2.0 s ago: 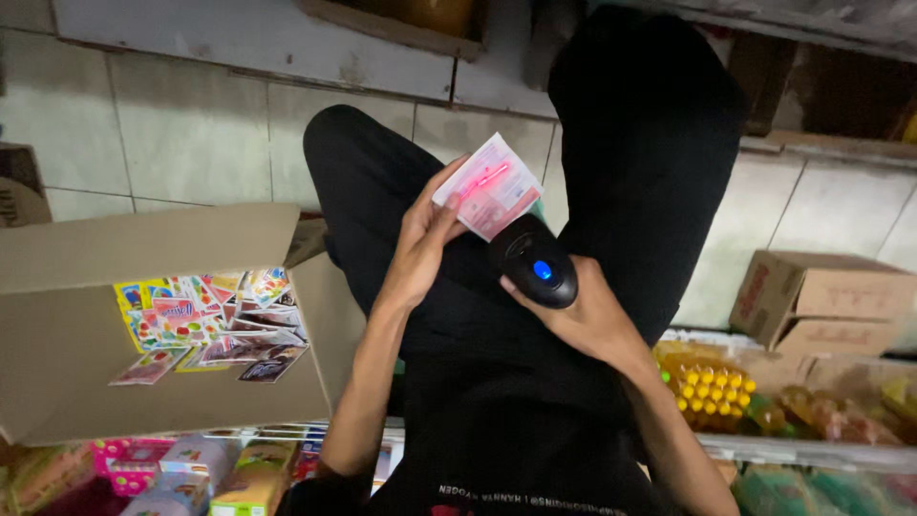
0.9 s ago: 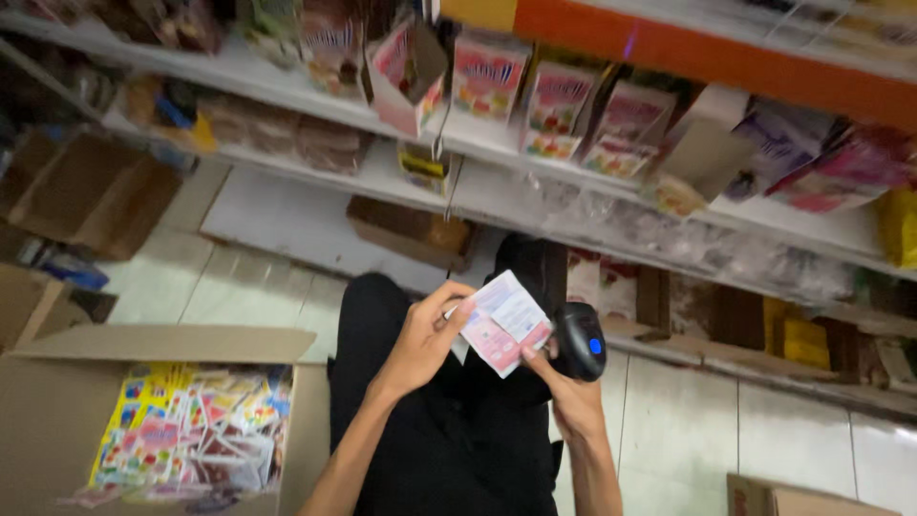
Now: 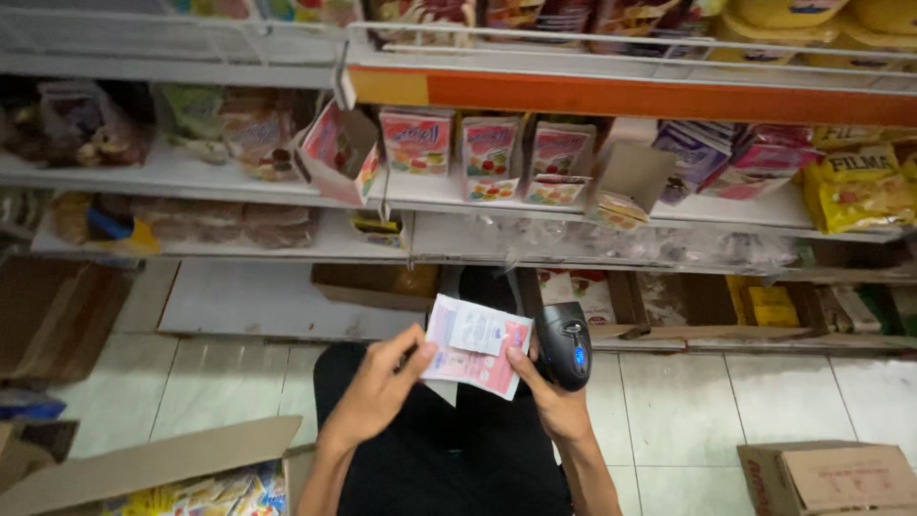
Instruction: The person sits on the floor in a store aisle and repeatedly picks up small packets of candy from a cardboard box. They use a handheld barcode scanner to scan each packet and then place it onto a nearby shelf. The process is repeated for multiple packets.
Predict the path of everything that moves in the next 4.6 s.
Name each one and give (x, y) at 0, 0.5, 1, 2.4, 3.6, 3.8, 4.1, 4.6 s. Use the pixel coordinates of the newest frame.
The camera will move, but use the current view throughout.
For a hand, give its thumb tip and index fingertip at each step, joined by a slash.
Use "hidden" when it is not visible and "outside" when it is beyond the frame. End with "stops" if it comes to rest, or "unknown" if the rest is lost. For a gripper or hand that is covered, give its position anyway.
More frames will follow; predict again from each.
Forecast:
black handheld barcode scanner: (565, 345) (621, 333) (560, 401) (601, 375) (556, 377) (546, 383) (524, 381) (507, 361)
pink Nutrijell packet: (477, 347) (528, 313) (608, 337) (521, 369) (488, 375) (461, 383) (441, 368) (321, 178)
small Nutrijell display carton: (340, 152) (340, 152) (333, 178) (488, 329) (484, 379) (466, 396) (438, 385) (320, 193)
left hand: (431, 341)/(421, 357) (388, 220)/(341, 193) (367, 200)/(286, 179) (483, 379)/(461, 348) (487, 420)/(471, 376) (469, 440)/(447, 368) (449, 436)/(387, 361) (360, 240)/(282, 188)
right hand: (509, 354)/(534, 353) (561, 336)/(587, 340) (598, 366)/(587, 318) (550, 381)/(573, 387) (516, 402)/(524, 379) (505, 416)/(519, 391) (484, 409)/(499, 387) (468, 373)/(468, 354)

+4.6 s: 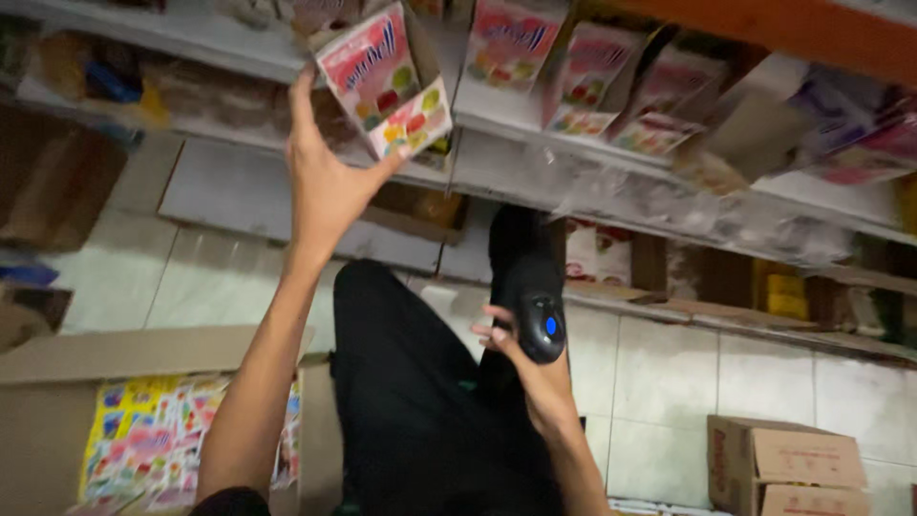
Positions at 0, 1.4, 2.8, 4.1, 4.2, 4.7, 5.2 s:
black handheld barcode scanner: (540, 325) outside (509, 486) outside outside (680, 370) (644, 323)
small Nutrijell display carton: (387, 86) hidden (435, 45) stops
pink Nutrijell packet: hidden hidden (319, 461) (651, 470) (631, 465) (596, 355) (605, 314)
left hand: (402, 158)/(318, 71) (267, 416)/(256, 411) (307, 460)/(296, 444) outside outside outside (617, 332)/(621, 293)
right hand: (496, 330)/(496, 308) outside (469, 504)/(467, 472) outside/(700, 501) (668, 498)/(689, 472) (639, 375)/(647, 354) (605, 326)/(620, 322)

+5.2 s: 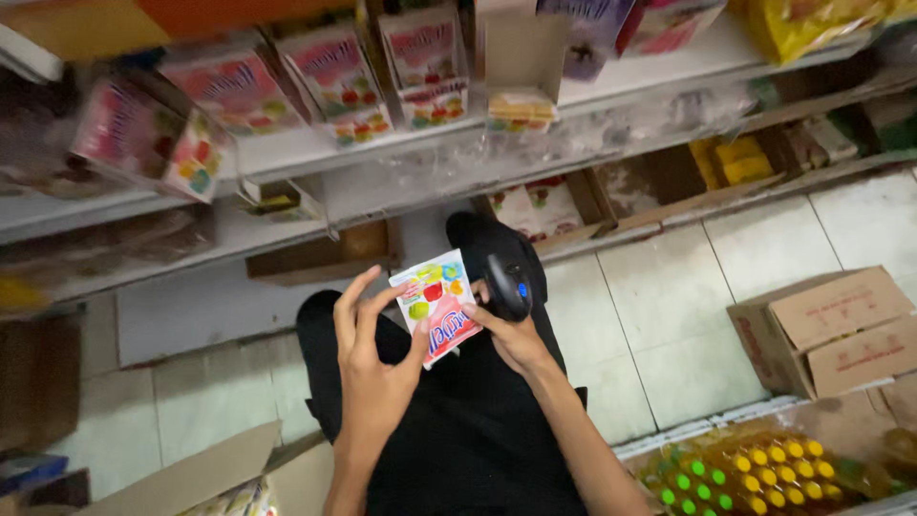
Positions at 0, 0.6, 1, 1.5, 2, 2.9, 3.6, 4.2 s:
black handheld barcode scanner: (506, 287) (454, 343) (436, 344) (440, 318) (311, 223) (300, 188) (288, 191) (350, 182)
pink Nutrijell packet: (437, 305) (408, 302) (389, 314) (371, 328) (181, 302) (63, 77) (59, 91) (100, 128)
left hand: (426, 327)/(401, 291) (420, 324)/(409, 294) (382, 322)/(350, 290) (363, 341)/(337, 303) (148, 376)/(67, 363) (115, 148)/(87, 106) (133, 128)/(103, 72) (212, 208)/(150, 173)
right hand: (467, 308)/(484, 296) (426, 351)/(432, 331) (419, 371)/(421, 367) (401, 345)/(412, 337) (285, 281)/(293, 258) (273, 223)/(263, 210) (269, 228)/(262, 213) (327, 217)/(325, 213)

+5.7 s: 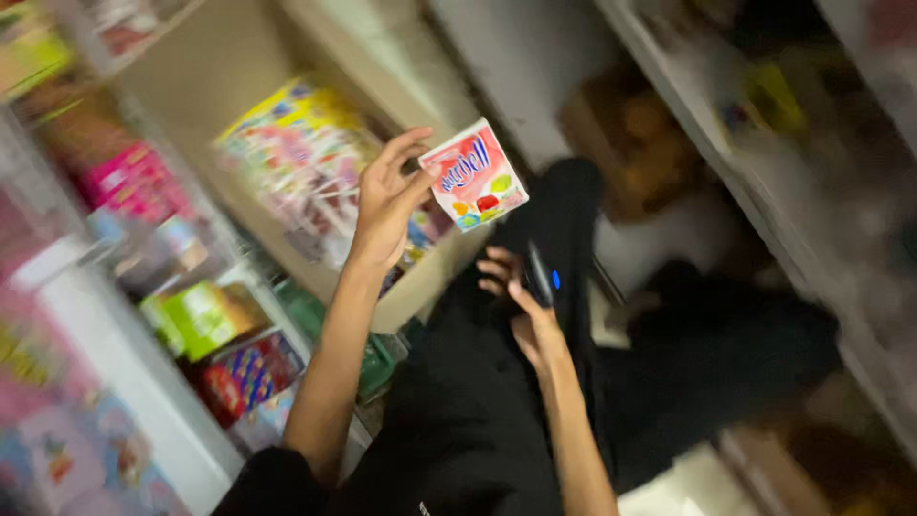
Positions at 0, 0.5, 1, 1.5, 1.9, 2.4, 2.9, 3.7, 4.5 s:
black handheld barcode scanner: (540, 275) (696, 363) (718, 387) (711, 463) (713, 417) (633, 450) (669, 478) outside outside
small bunch of pink Nutrijell packets: (473, 175) (635, 315) (672, 355) (655, 407) (643, 382) (627, 348) (654, 377) (684, 414) (879, 282)
left hand: (434, 175)/(425, 137) (603, 319)/(608, 281) (579, 332)/(592, 273) (575, 317)/(597, 251) (626, 392)/(639, 306) (613, 377)/(633, 273) (651, 364)/(665, 343) (684, 393)/(684, 389) (835, 379)/outside
right hand: (510, 286)/(509, 271) (647, 345)/(662, 347) (675, 386)/(705, 380) (664, 428)/(674, 421) (676, 399)/(682, 397) (596, 433)/(592, 423) (626, 440)/(629, 445) (732, 486)/(752, 492) (859, 306)/(870, 318)

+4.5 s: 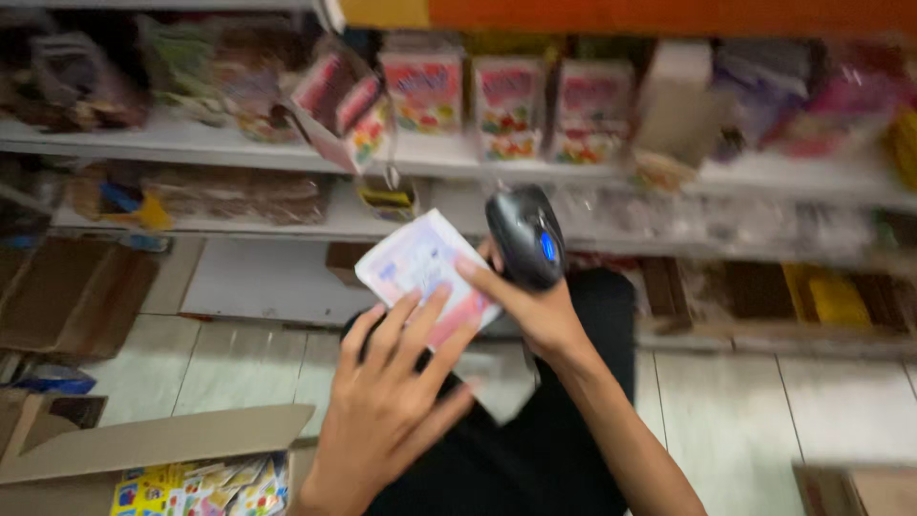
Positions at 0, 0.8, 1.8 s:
black handheld barcode scanner: (526, 236) (497, 241) (494, 262)
small bunch of pink Nutrijell packets: (427, 277) (317, 65) hidden
left hand: (447, 371)/(449, 326) (306, 72)/(301, 34) (358, 420)/(355, 418)
right hand: (471, 277)/(493, 271) (460, 258)/(461, 252) (483, 278)/(480, 281)

